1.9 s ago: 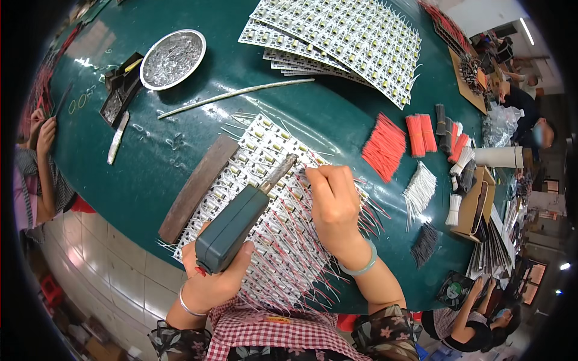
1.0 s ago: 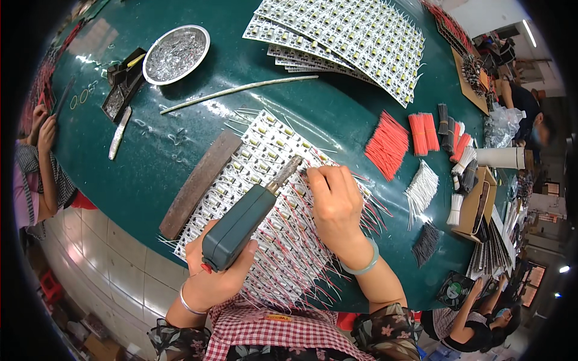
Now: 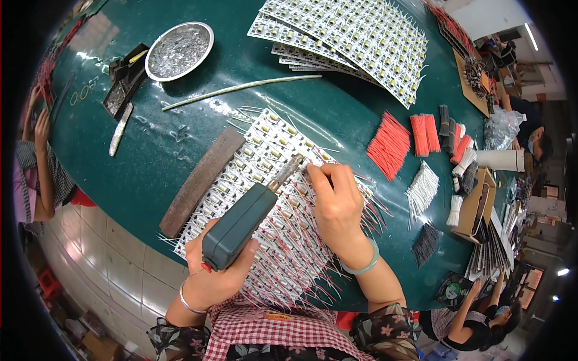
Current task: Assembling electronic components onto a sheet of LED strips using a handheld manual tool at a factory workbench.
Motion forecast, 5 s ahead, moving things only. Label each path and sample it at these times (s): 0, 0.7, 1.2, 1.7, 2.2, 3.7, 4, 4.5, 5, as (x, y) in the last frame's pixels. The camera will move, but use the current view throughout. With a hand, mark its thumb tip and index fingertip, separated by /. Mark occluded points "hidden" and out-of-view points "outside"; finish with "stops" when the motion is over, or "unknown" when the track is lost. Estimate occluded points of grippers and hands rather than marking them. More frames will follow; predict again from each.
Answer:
dark green soldering gun: (245, 218) (243, 221) (251, 220) (255, 218) (243, 225) (236, 236) (236, 237) (234, 237) (248, 230)
left hand: (255, 244)/(247, 226) (253, 247)/(244, 230) (256, 244)/(248, 226) (258, 241)/(248, 231) (252, 248)/(245, 231) (247, 259)/(241, 246) (247, 260)/(241, 246) (244, 260)/(236, 244) (251, 253)/(244, 238)
right hand: (317, 186)/(314, 166) (319, 181)/(314, 168) (315, 178)/(313, 167) (318, 186)/(313, 165) (318, 185)/(314, 165) (313, 197)/(305, 177) (314, 197)/(306, 177) (311, 190)/(305, 179) (310, 191)/(304, 177)

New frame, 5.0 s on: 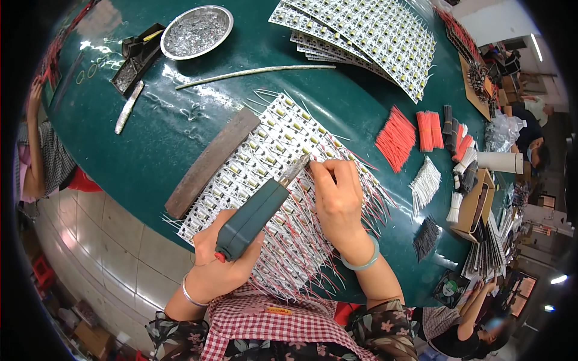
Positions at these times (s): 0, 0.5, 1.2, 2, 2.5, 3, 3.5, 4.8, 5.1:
dark green soldering gun: (257, 213) (249, 216) (241, 222) (249, 224) (243, 230) (231, 233) (235, 238) (240, 237) (240, 238)
left hand: (260, 237)/(253, 221) (257, 240)/(249, 225) (248, 243)/(241, 225) (251, 248)/(243, 231) (248, 251)/(240, 239) (240, 255)/(233, 238) (240, 258)/(232, 242) (244, 258)/(236, 247) (245, 258)/(236, 250)
right hand: (320, 178)/(315, 163) (320, 176)/(315, 163) (321, 179)/(317, 164) (316, 192)/(309, 174) (315, 190)/(309, 174) (316, 194)/(311, 176) (305, 202)/(300, 184) stops

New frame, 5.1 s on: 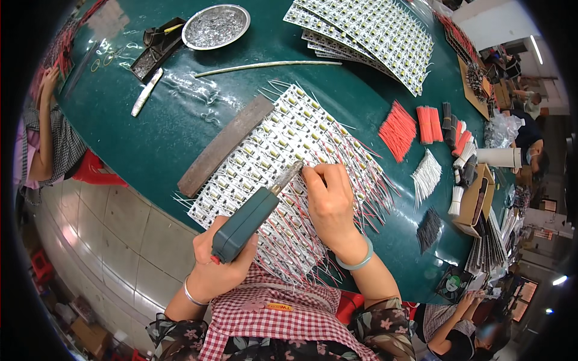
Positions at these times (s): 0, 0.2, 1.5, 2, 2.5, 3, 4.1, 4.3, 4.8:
dark green soldering gun: (250, 218) (241, 222) (242, 226) (235, 228) (232, 232) (231, 238) (226, 239) (229, 239) (234, 237)
left hand: (253, 239)/(246, 230) (252, 242)/(245, 228) (245, 247)/(239, 235) (242, 249)/(236, 235) (240, 254)/(232, 236) (238, 259)/(231, 241) (234, 256)/(228, 244) (236, 258)/(231, 245) (238, 255)/(233, 245)
right hand: (314, 188)/(308, 167) (314, 187)/(308, 168) (307, 195)/(302, 178) (308, 197)/(301, 179) (303, 200)/(299, 186) (301, 204)/(294, 188) stops

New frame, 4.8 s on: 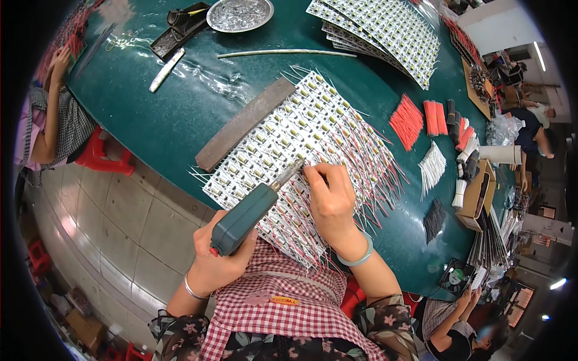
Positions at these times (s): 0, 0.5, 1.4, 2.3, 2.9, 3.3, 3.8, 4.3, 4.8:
dark green soldering gun: (249, 214) (238, 218) (244, 224) (231, 230) (234, 235) (234, 235) (225, 236) (226, 244) (228, 245)
left hand: (253, 233)/(248, 222) (246, 240)/(241, 227) (247, 243)/(240, 233) (240, 249)/(233, 235) (239, 254)/(233, 241) (239, 254)/(232, 245) (235, 256)/(227, 244) (233, 262)/(225, 250) (232, 263)/(226, 255)
right hand: (315, 185)/(310, 167) (316, 182)/(311, 166) (309, 195)/(302, 176) (305, 198)/(300, 183) (300, 204)/(294, 187) (298, 204)/(294, 185) (299, 203)/(294, 187) (292, 210)/(284, 196) (293, 211)/(285, 197)

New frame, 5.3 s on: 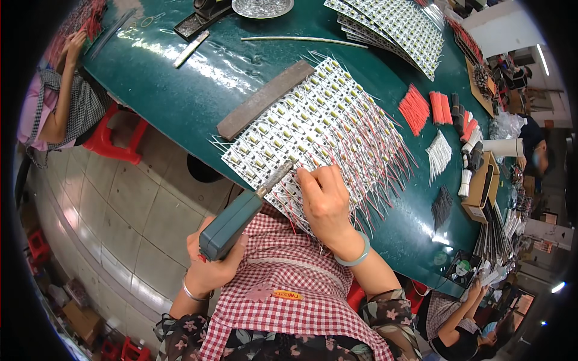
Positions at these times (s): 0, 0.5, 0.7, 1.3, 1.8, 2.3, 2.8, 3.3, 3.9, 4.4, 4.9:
dark green soldering gun: (236, 219) (239, 218) (228, 220) (224, 226) (231, 228) (226, 229) (221, 233) (219, 240) (217, 240) (208, 242) (207, 246)
left hand: (243, 239)/(237, 226) (244, 238)/(240, 227) (241, 238)/(234, 226) (237, 243)/(229, 231) (238, 247)/(232, 235) (235, 246)/(230, 235) (233, 249)/(226, 239) (230, 256)/(224, 246) (228, 256)/(222, 246) (222, 257)/(216, 247) (221, 261)/(216, 252)
right hand: (309, 187)/(302, 171) (307, 187)/(303, 171) (308, 187)/(302, 171) (301, 193)/(297, 178) (298, 194)/(294, 181) (298, 193)/(295, 180) (297, 192)/(294, 180) (289, 198)/(287, 188) (291, 198)/(286, 188) (305, 190)/(304, 184) (283, 203)/(282, 202)

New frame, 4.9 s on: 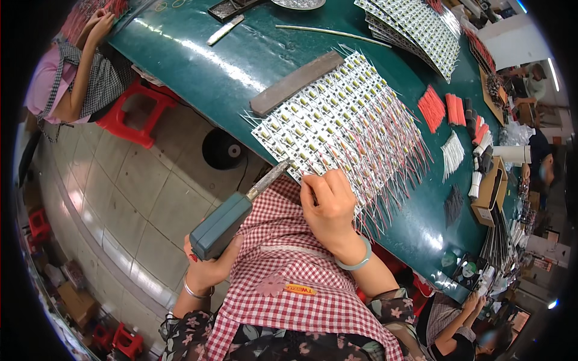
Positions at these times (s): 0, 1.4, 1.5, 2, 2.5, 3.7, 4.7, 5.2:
dark green soldering gun: (227, 220) (197, 180) (195, 149) (236, 53) stops
long thin white rod: (334, 32) (334, 32) (334, 32) (334, 32) (334, 32) (215, 186) (253, 166) (280, 140)
left hand: (237, 240)/(233, 231) (217, 206)/(212, 190) (211, 178)/(210, 164) (232, 65)/(232, 77) (233, 40)/(219, 40) (168, 238)/(172, 230) (196, 223)/(200, 216) (221, 199)/(225, 191)
right hand: (308, 183)/(308, 182) (293, 194)/(304, 163) (288, 204)/(302, 161) (299, 221)/(315, 171) (347, 186)/(378, 140) (368, 174)/(382, 139) (330, 132)/(325, 113) (335, 131)/(335, 110)

